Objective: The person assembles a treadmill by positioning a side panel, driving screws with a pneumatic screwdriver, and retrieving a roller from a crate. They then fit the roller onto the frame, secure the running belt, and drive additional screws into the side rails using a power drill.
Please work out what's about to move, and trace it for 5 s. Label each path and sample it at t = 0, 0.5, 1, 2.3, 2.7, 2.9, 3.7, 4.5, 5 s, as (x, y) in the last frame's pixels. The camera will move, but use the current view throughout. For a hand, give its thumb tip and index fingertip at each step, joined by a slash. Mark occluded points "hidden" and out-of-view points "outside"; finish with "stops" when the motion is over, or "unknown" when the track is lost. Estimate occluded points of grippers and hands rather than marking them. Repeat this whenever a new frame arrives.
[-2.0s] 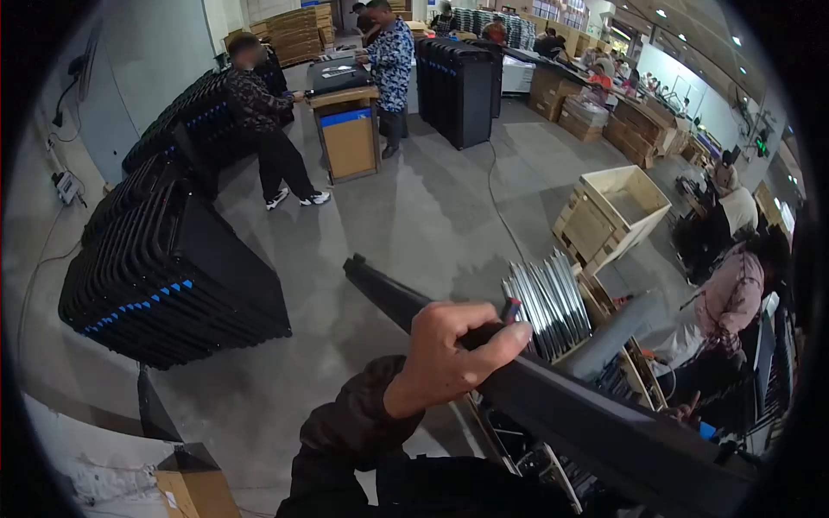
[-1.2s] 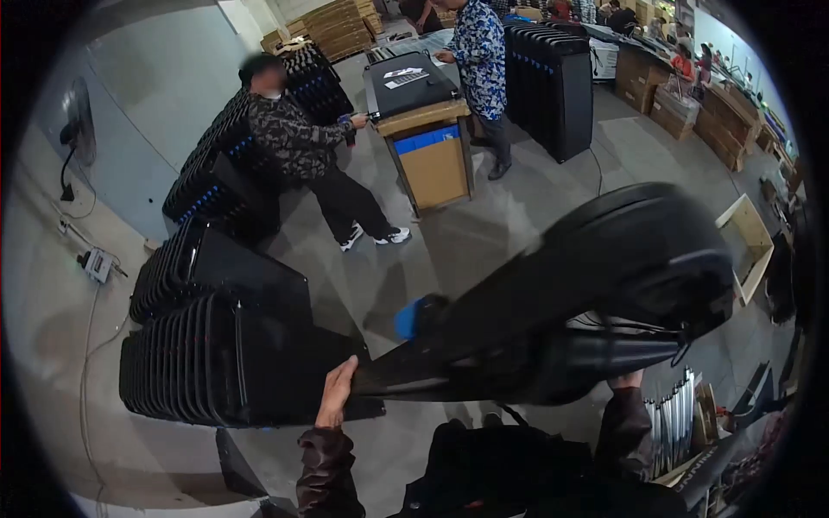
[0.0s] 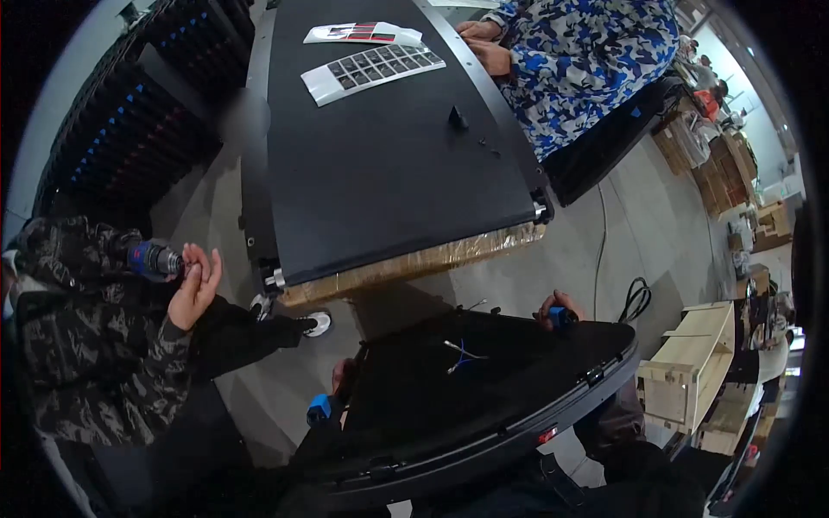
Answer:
black folded treadmill: (473, 395) (415, 296) stops
left hand: (202, 277)/(200, 260) (285, 324)/(285, 312) (394, 473)/(385, 476) outside outside outside outside outside outside
right hand: (563, 288)/(548, 313) (518, 370)/(512, 375) outside outside outside outside outside unknown

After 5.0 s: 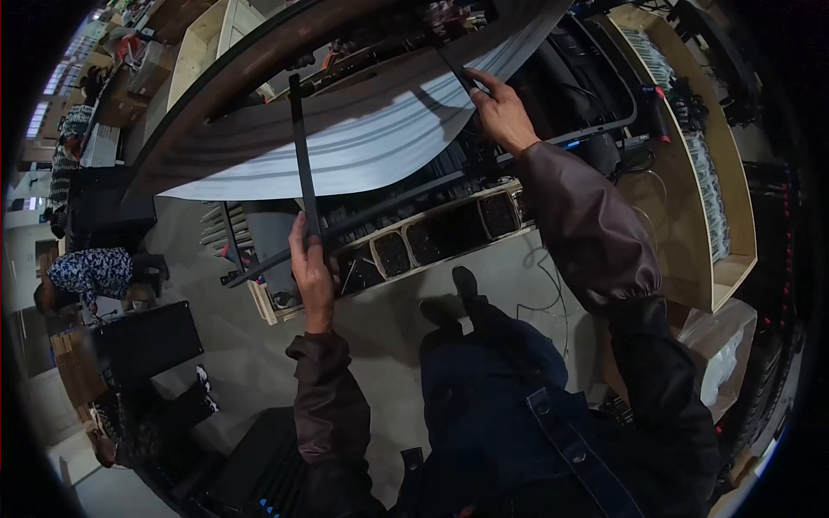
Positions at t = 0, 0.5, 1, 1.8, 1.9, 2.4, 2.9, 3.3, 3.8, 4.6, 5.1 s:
treadmill deck with running belt: (356, 97) (356, 97) (356, 97) (356, 97) (356, 97) (356, 97) (376, 43) (396, 98) (400, 102) (422, 109) (411, 121)
black support bar: (304, 162) (297, 137) (296, 131) (307, 160) (309, 159) (318, 165) (318, 152) hidden hidden hidden hidden
black support bar: (466, 84) (447, 72) (438, 66) (448, 89) (450, 89) (458, 93) (475, 101) hidden hidden hidden hidden
left hand: (312, 238)/(304, 216) (308, 180)/(304, 166) (308, 173)/(314, 166) (321, 175)/(341, 193) (322, 174)/(340, 193) (325, 177)/(341, 195) (192, 163)/(211, 160) (261, 229)/(274, 221) (266, 243)/(285, 238) (273, 234)/(289, 223) (280, 231)/(297, 228)
right hand: (476, 95)/(469, 79) (473, 100)/(465, 80) (474, 103)/(475, 94) (472, 113)/(467, 120) (474, 112)/(469, 120) (471, 117)/(464, 124) (615, 6)/(593, 9) (601, 95)/(596, 89) (592, 116)/(588, 104) (592, 138)/(595, 102) (582, 242)/(581, 241)

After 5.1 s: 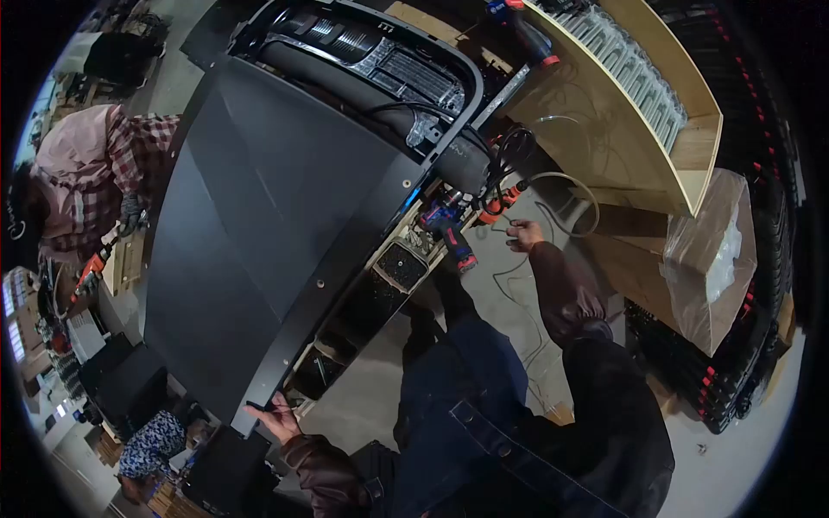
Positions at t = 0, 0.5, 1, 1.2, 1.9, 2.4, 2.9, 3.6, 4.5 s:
treadmill deck with running belt: (272, 233) (264, 234) (282, 226) (298, 243) (266, 238) stops
orange pneumatic screwdriver: (500, 203) (509, 192) (556, 198) (581, 202) (698, 231) (557, 339) (452, 405) (372, 375) (414, 294)
small dark bolt: hidden hidden hidden hidden hidden hidden hidden (354, 401) (372, 369)
left hand: (245, 407)/(254, 390) (246, 402)/(259, 390) (248, 399)/(251, 390) (276, 400)/(249, 400) (319, 371)/(321, 373) (315, 366)/(313, 368) (313, 373)/(306, 371) (353, 412)/(361, 405) (375, 376)/(379, 368)
right hand: (508, 226)/(508, 221) (526, 191)/(537, 187) (517, 164)/(520, 158) (525, 161)/(527, 153) (723, 253)/(698, 184) (567, 350)/(551, 302) (432, 414)/(439, 374) (346, 387)/(336, 347) (386, 307)/(374, 258)

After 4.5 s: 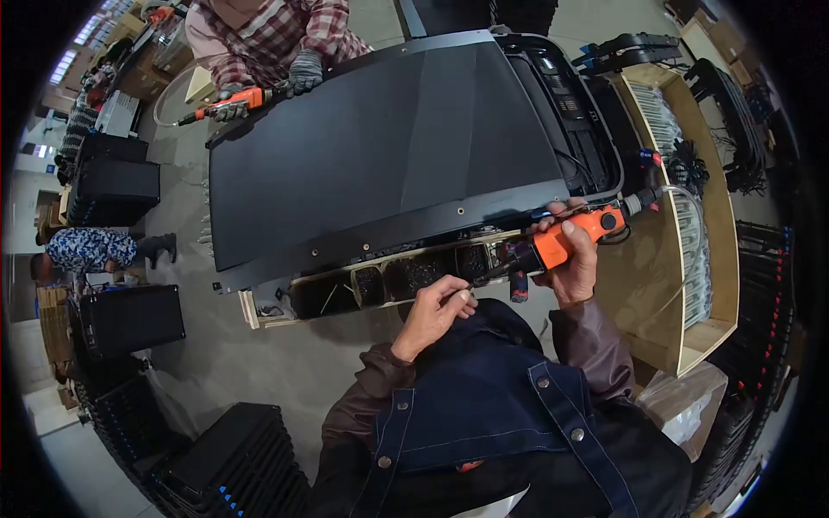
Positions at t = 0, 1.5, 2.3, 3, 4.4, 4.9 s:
orange pneumatic screwdriver: (574, 236) (569, 227) (613, 295) (589, 255) (590, 319) (569, 282)
small dark bolt: (466, 289) (472, 253) (442, 298) (445, 323) (469, 313) (457, 306)
left hand: (466, 295)/(470, 293) (465, 252)/(474, 253) (437, 294)/(443, 295) (444, 321)/(442, 325) (465, 312)/(466, 310) (445, 310)/(456, 302)
right hand: (568, 226)/(570, 202) (563, 211)/(572, 188) (599, 285)/(609, 284) (583, 256)/(582, 251) (569, 314)/(582, 302) (588, 271)/(586, 241)

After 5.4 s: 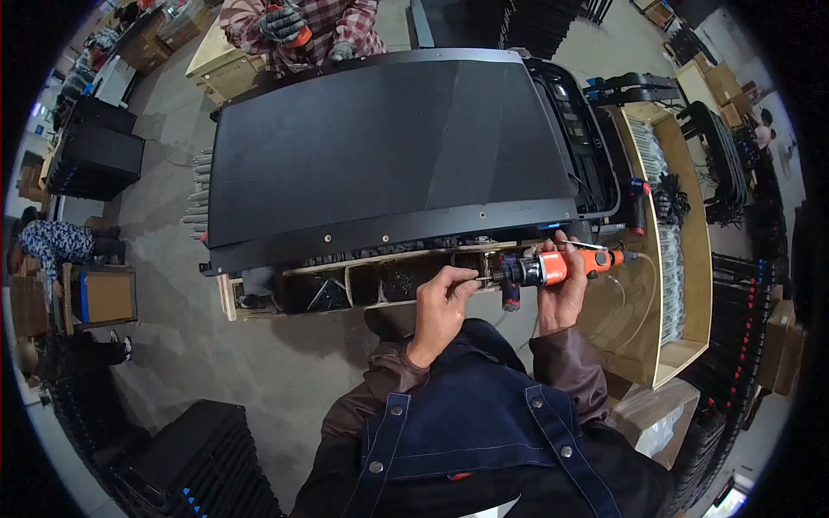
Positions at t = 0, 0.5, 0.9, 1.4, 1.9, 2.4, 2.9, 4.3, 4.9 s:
orange pneumatic screwdriver: (570, 264) (561, 189) (515, 162) (519, 195) (533, 167) (545, 187) (530, 187) (510, 202) (510, 202)
small dark bolt: (479, 278) (492, 220) hidden hidden hidden hidden hidden hidden hidden
silver L-shaped socket wrench: (321, 290) (321, 290) (321, 290) (321, 290) (321, 290) (321, 290) (321, 290) (323, 294) (346, 300)
left hand: (475, 281)/(475, 274) (483, 213)/(500, 221) (430, 225)/(437, 231) (430, 222)/(428, 224) (429, 223)/(430, 229) (430, 221)/(431, 228) (431, 223)/(437, 227) (312, 292)/(307, 281) (327, 300)/(328, 291)
right hand: (572, 246)/(572, 236) (527, 190)/(542, 161) (489, 198)/(481, 166) (490, 215)/(487, 188) (500, 180)/(506, 152) (513, 191)/(525, 162) (496, 197)/(499, 159) (364, 298)/(362, 293) (366, 280)/(365, 280)

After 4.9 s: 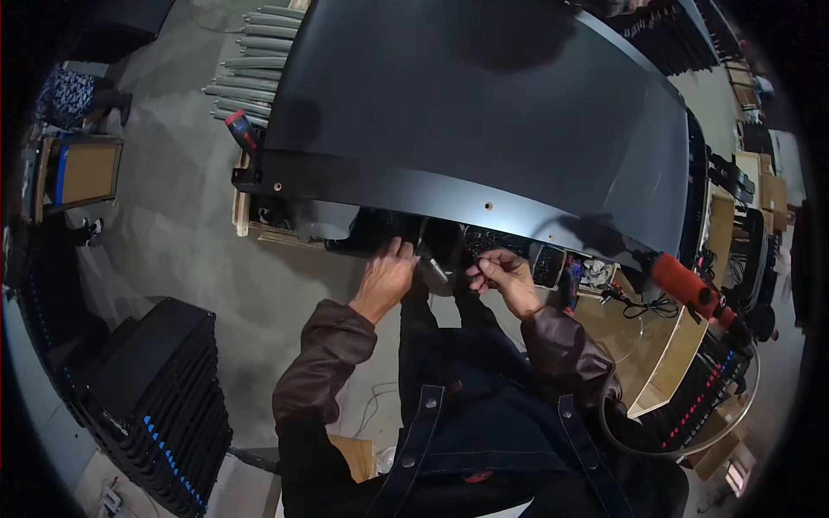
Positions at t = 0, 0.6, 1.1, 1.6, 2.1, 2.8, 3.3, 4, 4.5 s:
orange pneumatic screwdriver: (686, 286) (686, 286) (686, 286) (688, 288) (704, 290) (703, 282) (700, 277) stops
silver L-shaped socket wrench: (434, 268) (550, 357) (622, 339) (574, 334) (579, 270) (582, 275) (564, 268) (573, 285) hidden
small black nut: (481, 263) (578, 315) (612, 324) hidden hidden hidden hidden hidden hidden
left hand: (410, 261)/(413, 249) (559, 319)/(552, 307) (607, 331)/(617, 321) (593, 276)/(591, 286) (586, 241)/(592, 242) (588, 240)/(590, 229) (596, 236)/(597, 225) stops
right hand: (483, 262)/(477, 258) (587, 316)/(579, 311) (621, 322)/(615, 318) (665, 309)/(679, 280) (695, 285)/(703, 255) (691, 279)/(696, 260) (690, 277)/(694, 255) stops

